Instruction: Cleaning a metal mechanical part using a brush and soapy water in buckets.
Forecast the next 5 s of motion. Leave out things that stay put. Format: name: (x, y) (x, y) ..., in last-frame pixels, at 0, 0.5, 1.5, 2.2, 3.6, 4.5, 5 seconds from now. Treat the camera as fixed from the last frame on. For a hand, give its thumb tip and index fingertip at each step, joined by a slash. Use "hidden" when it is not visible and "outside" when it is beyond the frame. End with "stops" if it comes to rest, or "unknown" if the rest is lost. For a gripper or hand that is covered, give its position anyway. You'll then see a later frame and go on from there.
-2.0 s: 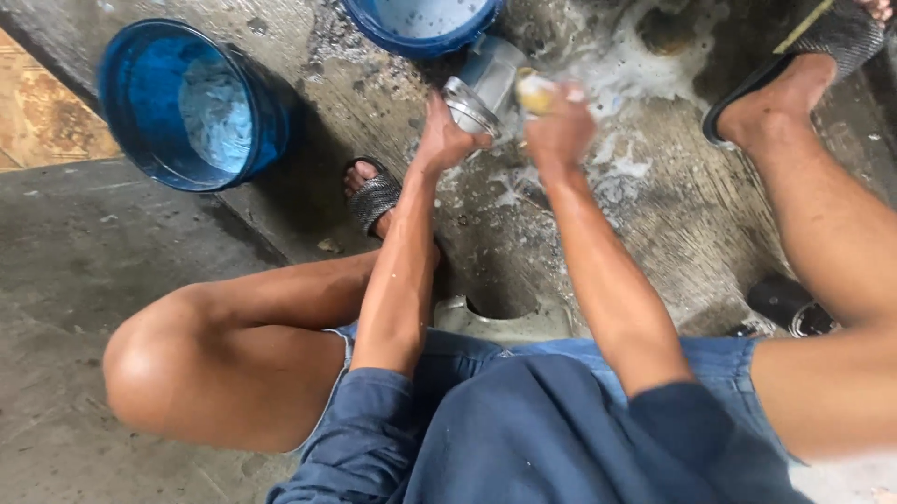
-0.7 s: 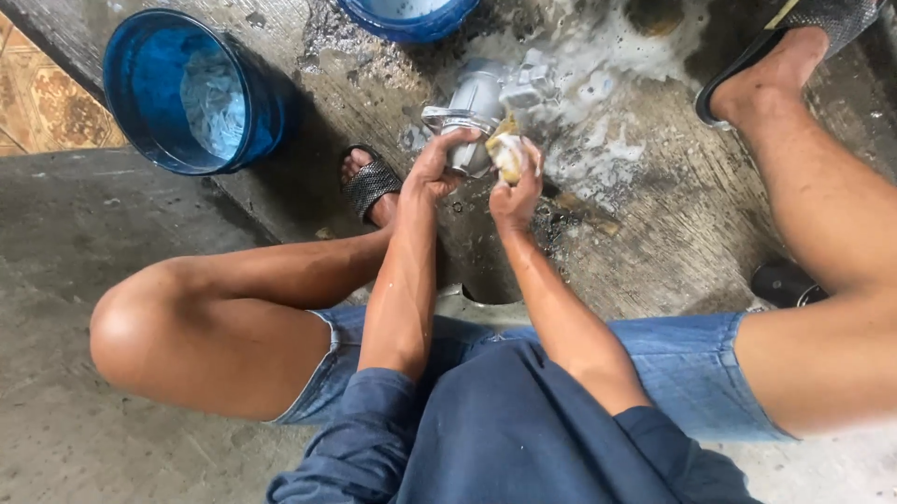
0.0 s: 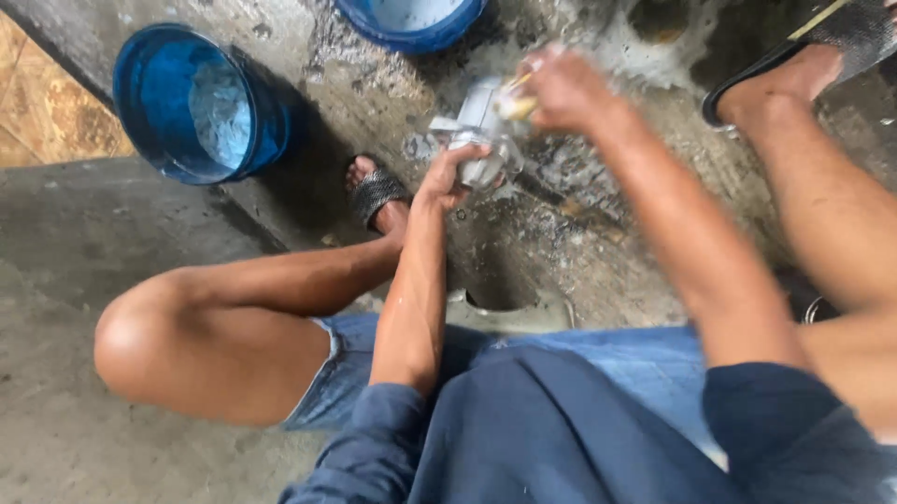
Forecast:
silver metal motor housing: (479, 129) (479, 108) (467, 101) (483, 145) (501, 134) (492, 115) (503, 126)
worn yellow sponge: (514, 102) (533, 68) (537, 85) (503, 97) (556, 161) (523, 146) (613, 148)
left hand: (487, 146)/(489, 140) (455, 124)/(483, 126) (441, 154)/(447, 85) (450, 126)/(457, 118) (459, 109)/(470, 125) (468, 108)/(499, 113) (481, 101)/(499, 102)
right hand: (533, 111)/(520, 91) (536, 81)/(537, 72) (576, 61)/(564, 60) (529, 98)/(500, 84) (561, 158)/(563, 148) (530, 130)/(522, 125) (647, 119)/(635, 126)

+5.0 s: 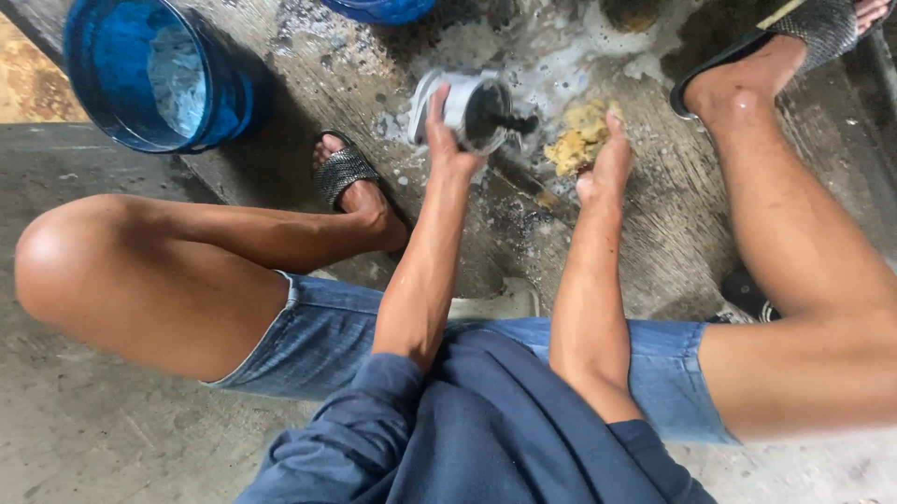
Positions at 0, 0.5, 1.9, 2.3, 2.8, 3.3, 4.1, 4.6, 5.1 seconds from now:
silver metal motor housing: (467, 112) (480, 99) (485, 124) (488, 125) (481, 129) (469, 81) (432, 104) (427, 99) (441, 82)
worn yellow sponge: (576, 139) (594, 127) hidden hidden hidden (601, 124) outside outside (421, 32)
left hand: (443, 85)/(464, 88) (458, 87)/(485, 80) (475, 97)/(496, 114) (478, 101)/(499, 119) (466, 109)/(489, 111) (425, 70)/(471, 49) (381, 102)/(429, 86) (388, 100)/(432, 72) (390, 75)/(437, 55)
right hand: (608, 110)/(599, 118) (585, 128)/(624, 94) (506, 169)/(501, 148) (494, 168)/(496, 168) (502, 156)/(499, 173) (611, 142)/(638, 130) outside outside unknown

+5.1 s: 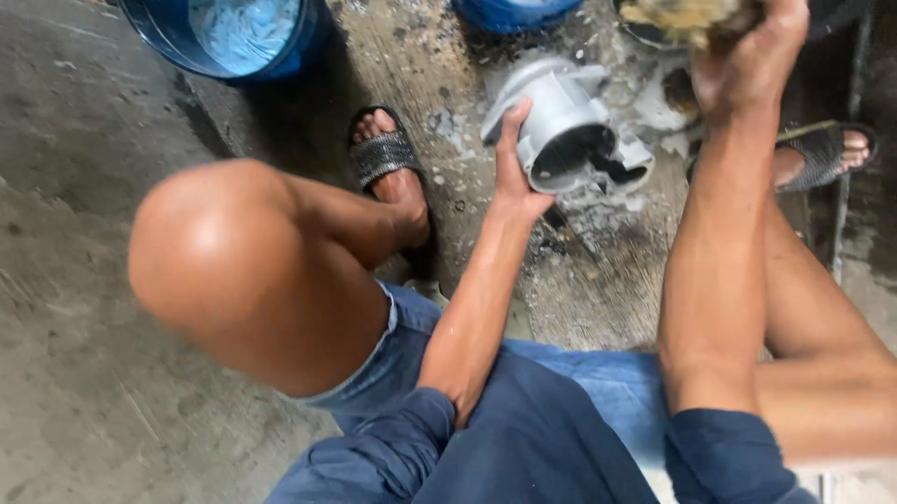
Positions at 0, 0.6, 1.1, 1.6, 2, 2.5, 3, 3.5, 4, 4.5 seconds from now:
silver metal motor housing: (563, 126) (565, 131) (581, 129) (583, 135) (559, 125) (557, 126) (564, 135) (535, 146) (537, 135) (537, 133)
worn yellow sponge: (532, 63) (583, 179) hidden hidden hidden (637, 205) (658, 209) (567, 171) hidden hidden
left hand: (525, 104)/(559, 96) (553, 119)/(569, 103) (578, 135)/(585, 112) (588, 150)/(579, 124) (551, 121)/(568, 102) (519, 104)/(550, 74) (543, 98)/(549, 80) (544, 124)/(478, 131) (550, 127)/(474, 112) (538, 123)/(471, 101)

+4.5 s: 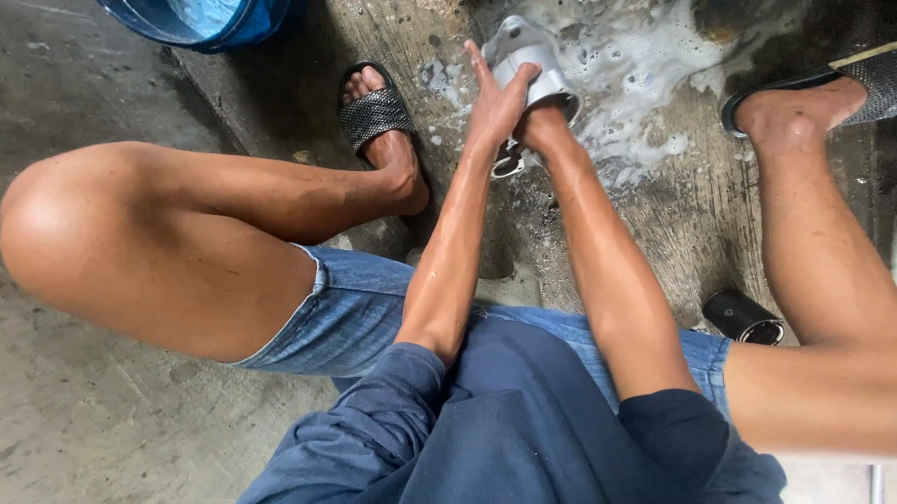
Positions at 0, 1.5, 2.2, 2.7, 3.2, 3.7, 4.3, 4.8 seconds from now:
silver metal motor housing: (533, 77) (563, 91) (564, 78) (567, 81) (569, 85) (573, 75) (590, 73) (590, 65)
worn yellow sponge: hidden (580, 146) hidden hidden hidden (573, 143) (578, 110) hidden
left hand: (530, 66)/(459, 46) (511, 79)/(501, 83) (521, 95)/(505, 97) (521, 95)/(510, 94) (525, 94)/(513, 88) (560, 48)/(539, 44) (571, 49)/(564, 40) (571, 47)/(562, 38)
right hand: (539, 126)/(533, 120) (566, 149)/(576, 141) (555, 121)/(557, 120) (549, 88)/(542, 93) (556, 107)/(546, 111) (585, 154)/(585, 138) (567, 117)/(563, 107) (565, 99)/(553, 105)

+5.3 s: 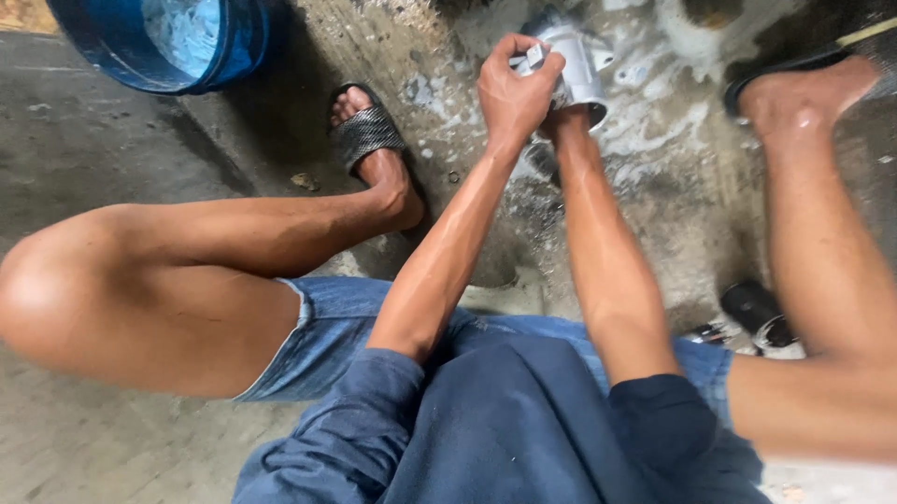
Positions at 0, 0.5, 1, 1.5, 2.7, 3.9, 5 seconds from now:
silver metal motor housing: (569, 73) (582, 89) (564, 104) (547, 110) (656, 131) (611, 177) (470, 114)
worn yellow sponge: hidden hidden hidden (647, 133) (586, 143) stops
left hand: (550, 57)/(539, 51) (560, 64)/(547, 57) (543, 62)/(530, 56) (556, 104)/(499, 86) (583, 74)/(533, 60) (566, 140)/(620, 131) (434, 140)/(525, 95)
right hand: (564, 111)/(555, 115) (552, 111)/(545, 111) (557, 182)/(556, 178) (669, 150)/(663, 133) (715, 130)/(683, 86) (699, 142)/(688, 94) (704, 107)/(685, 59)

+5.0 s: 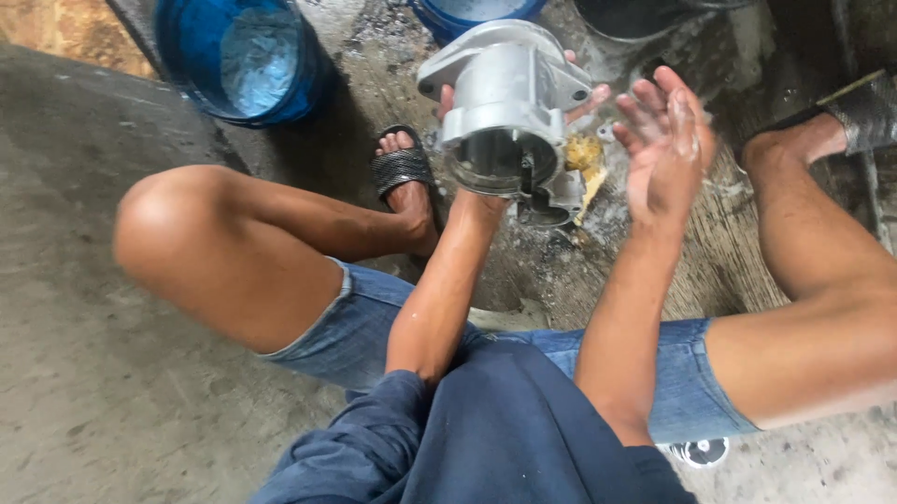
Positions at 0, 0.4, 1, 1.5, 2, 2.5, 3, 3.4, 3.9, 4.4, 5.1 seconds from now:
silver metal motor housing: (505, 109) (475, 117) (482, 87) (534, 33) (562, 36) (539, 40) (534, 35) (541, 50) (523, 5) (540, 7) (529, 11)
left hand: (478, 124)/(545, 101) (437, 117)/(483, 86) (445, 62)/(476, 61) (507, 2)/(537, 6) (532, 2)/(545, 11) (528, 34)/(528, 25) (540, 50)/(519, 8) (547, 59)/(530, 11) (538, 34)/outside (549, 40)/outside (529, 59)/outside
right hand: (680, 96)/(662, 73) outside/(521, 23) outside outside outside outside outside outside outside outside (524, 0)/outside

